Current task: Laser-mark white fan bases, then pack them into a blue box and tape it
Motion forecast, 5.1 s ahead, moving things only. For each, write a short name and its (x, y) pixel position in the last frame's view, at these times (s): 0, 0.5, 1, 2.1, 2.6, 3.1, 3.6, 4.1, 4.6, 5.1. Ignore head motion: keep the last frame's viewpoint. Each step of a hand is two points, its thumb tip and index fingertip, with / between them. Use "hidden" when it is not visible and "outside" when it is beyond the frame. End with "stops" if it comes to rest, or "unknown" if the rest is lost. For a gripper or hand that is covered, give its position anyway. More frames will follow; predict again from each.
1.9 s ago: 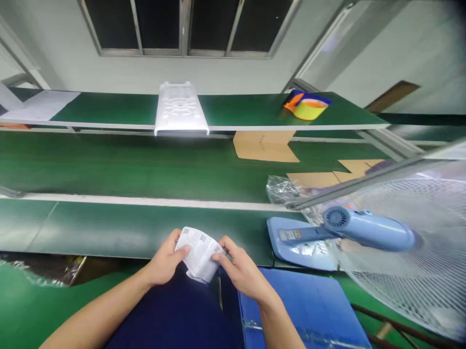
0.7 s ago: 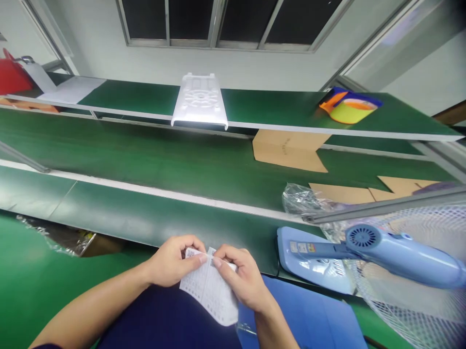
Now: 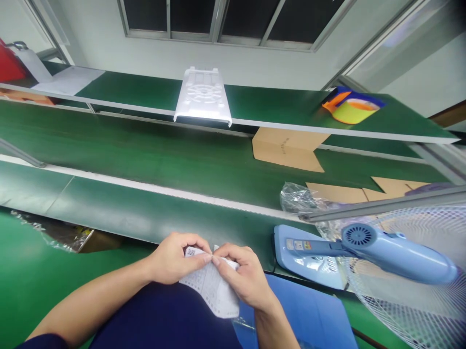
long white label strip: (213, 286) (216, 278) (218, 270) (220, 263) (226, 260) (241, 260) (251, 261) (220, 229) (204, 223) (204, 223)
small white QR label: hidden hidden hidden hidden hidden (196, 222) (192, 224) (180, 227) (198, 247) (199, 286)
left hand: (211, 257)/(211, 258) (216, 249)/(218, 251) (215, 243)/(212, 235) (215, 236)/(202, 226) (215, 238)/(204, 217) (202, 222)/(190, 215) (197, 224)/(187, 217) (186, 225)/(175, 220) (207, 248)/(191, 238) (194, 289)/(201, 271)
right hand: (212, 255)/(212, 267) (219, 246)/(218, 256) (219, 242)/(219, 251) (223, 238)/(222, 250) (227, 235)/(224, 245) (241, 232)/(240, 242) (268, 230)/(262, 239) (249, 205)/(245, 221) (263, 268)/(258, 267) (210, 287)/(212, 277)

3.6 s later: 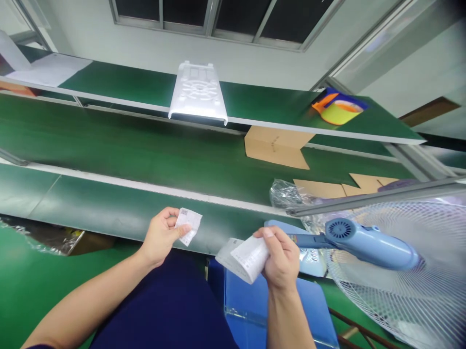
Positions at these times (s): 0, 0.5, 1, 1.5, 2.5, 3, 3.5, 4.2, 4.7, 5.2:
long white label strip: (245, 258) (215, 226) (199, 221) stops
small white QR label: (189, 225) (176, 228) (194, 246) (195, 284) (219, 340) (214, 326) (215, 335) (211, 324) stops
left hand: (194, 226)/(183, 218) (182, 226)/(171, 221) (203, 247)/(186, 238) (190, 288)/(197, 269) (168, 229)/(171, 218) stops
right hand: (262, 229)/(256, 238) (243, 204)/(239, 219) (255, 262)/(250, 261) (205, 285)/(208, 275) outside (214, 336)/(215, 338) (215, 346)/outside (212, 335)/(213, 334) (209, 331)/(213, 333) (206, 328)/(211, 329)

